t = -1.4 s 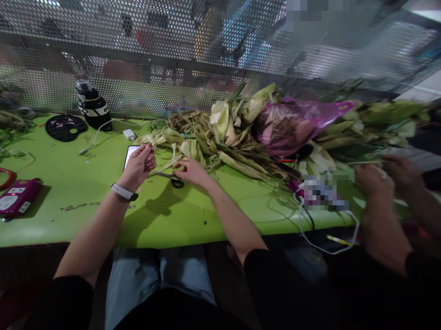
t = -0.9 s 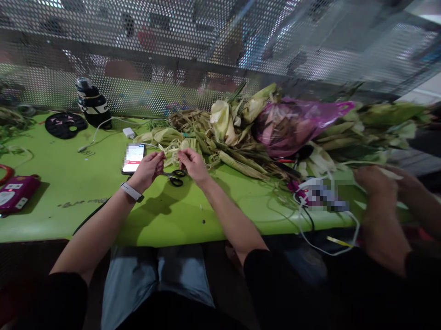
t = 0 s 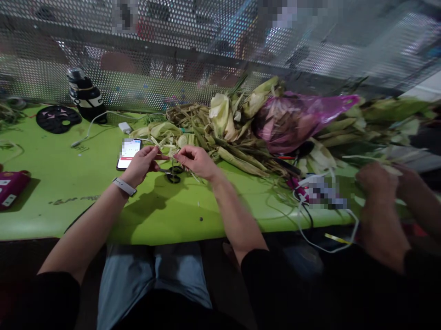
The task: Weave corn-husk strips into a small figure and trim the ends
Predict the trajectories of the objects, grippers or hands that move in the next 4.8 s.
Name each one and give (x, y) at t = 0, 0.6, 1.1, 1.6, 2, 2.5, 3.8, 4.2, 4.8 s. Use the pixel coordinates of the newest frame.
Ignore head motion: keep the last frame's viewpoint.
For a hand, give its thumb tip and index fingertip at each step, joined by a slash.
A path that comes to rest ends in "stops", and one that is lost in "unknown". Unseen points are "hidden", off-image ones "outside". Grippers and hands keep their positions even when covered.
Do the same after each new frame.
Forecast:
woven corn-husk strip figure: (166, 157) (179, 161) (187, 172) (164, 162) (168, 158) (181, 168) (166, 159) (189, 175) (164, 153)
left hand: (161, 148)/(160, 154) (174, 163)/(171, 170) (178, 178)/(174, 181) (158, 153)/(158, 158) (162, 160)/(162, 162) (170, 172)/(177, 171) (160, 161)/(162, 163) (179, 178)/(184, 180) (160, 149)/(161, 150)
right hand: (172, 157)/(179, 162) (184, 143)/(189, 150) (179, 152)/(181, 157) (165, 163)/(173, 167) (172, 150)/(172, 158) (177, 154)/(181, 161) (166, 157)/(170, 163) (180, 154)/(182, 162) (166, 154)/(169, 160)

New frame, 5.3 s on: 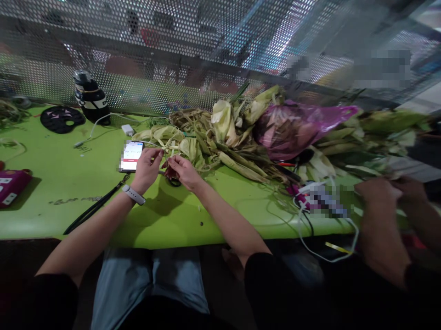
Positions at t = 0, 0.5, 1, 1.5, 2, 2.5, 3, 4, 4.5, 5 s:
woven corn-husk strip figure: (165, 161) (165, 165) (167, 164) (165, 163) (166, 165) (170, 169) (172, 176) (173, 177) (174, 179) (171, 181)
left hand: (162, 154)/(164, 154) (162, 155)/(164, 157) (164, 156)/(167, 157) (162, 154)/(164, 156) (163, 156)/(163, 154) (169, 175)/(171, 170) (168, 184)/(171, 177) (173, 185)/(172, 185) (175, 187)/(176, 188) (173, 179)/(170, 180)
right hand: (167, 158)/(170, 165) (165, 162)/(168, 164) (167, 159)/(170, 158) (165, 160)/(167, 160) (167, 159)/(169, 163) (173, 164)/(172, 166) (171, 170)/(169, 171) (173, 172)/(170, 173) stops

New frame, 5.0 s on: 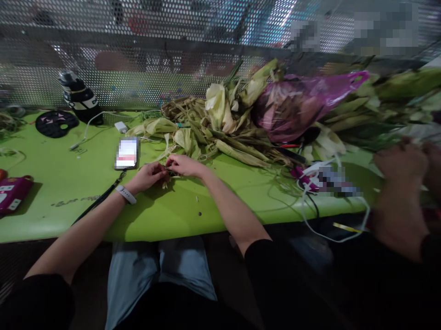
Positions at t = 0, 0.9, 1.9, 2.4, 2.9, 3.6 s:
right hand: (169, 168)/(167, 168) (165, 166)/(161, 161) (174, 175)/(173, 175) (173, 176)/(172, 177) (172, 180)/(170, 181) (172, 178)/(166, 171)

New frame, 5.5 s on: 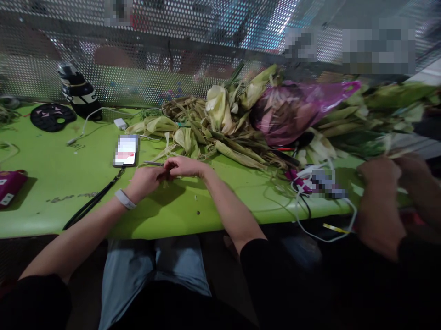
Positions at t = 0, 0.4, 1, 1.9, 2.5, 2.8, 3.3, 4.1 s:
woven corn-husk strip figure: (167, 175) (166, 176) (167, 174) (165, 172) (166, 166) (170, 162) (170, 162) (168, 170)
left hand: (163, 176)/(165, 178) (161, 176)/(166, 179) (162, 177)/(162, 178) (163, 172)/(160, 172) (165, 172)/(162, 174) (163, 168)/(160, 171) (166, 164)/(162, 170) (167, 166)/(163, 174)
right hand: (171, 176)/(165, 172) (171, 176)/(164, 171) (171, 175)/(164, 171) (168, 175)/(165, 173) (173, 166)/(171, 168) (184, 162)/(181, 165) (173, 160)/(175, 160) (175, 169)/(178, 164)

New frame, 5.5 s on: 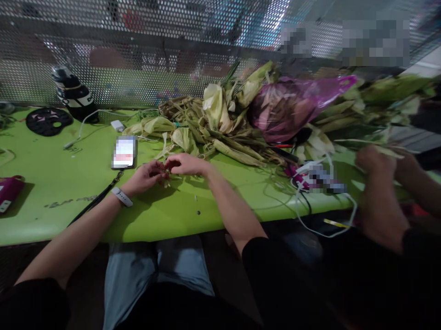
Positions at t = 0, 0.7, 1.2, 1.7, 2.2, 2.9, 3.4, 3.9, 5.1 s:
left hand: (167, 177)/(166, 172) (166, 178)/(168, 171) (167, 179)/(166, 176) (166, 181)/(164, 178) (167, 179)/(166, 174) (165, 176)/(166, 171) (165, 178)/(168, 172) (160, 174)/(163, 170) (161, 170)/(165, 165)
right hand: (173, 173)/(166, 171) (171, 176)/(169, 177) (171, 177)/(169, 178) (171, 176)/(169, 177) (171, 175)/(169, 176) (172, 179)/(169, 180) (169, 171)/(164, 168) (167, 172)/(162, 168) (166, 167)/(163, 166)

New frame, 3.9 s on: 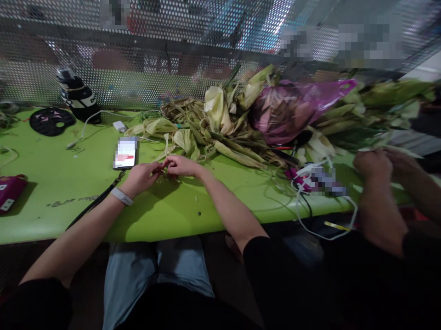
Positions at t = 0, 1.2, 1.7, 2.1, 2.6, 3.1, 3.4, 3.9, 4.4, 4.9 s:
woven corn-husk strip figure: (165, 172) (167, 168) (167, 166) (166, 166) (169, 167) (168, 169) (168, 169) (165, 171) (158, 175) (151, 166)
left hand: (161, 174)/(164, 171) (162, 170)/(166, 165) (161, 170)/(167, 164) (161, 169)/(166, 162) (159, 168)/(161, 166) (159, 169)/(161, 170) (160, 170)/(159, 172) (158, 159)/(171, 175) (163, 166)/(165, 174) (150, 154)/(151, 157)
right hand: (168, 173)/(163, 169) (167, 168)/(164, 166) (167, 168)/(166, 167) (166, 165)/(166, 165) (175, 163)/(177, 163) (175, 166)/(176, 166) (177, 165)/(177, 166) (174, 173)/(174, 175) (166, 187)/(170, 186) (176, 164)/(176, 160)

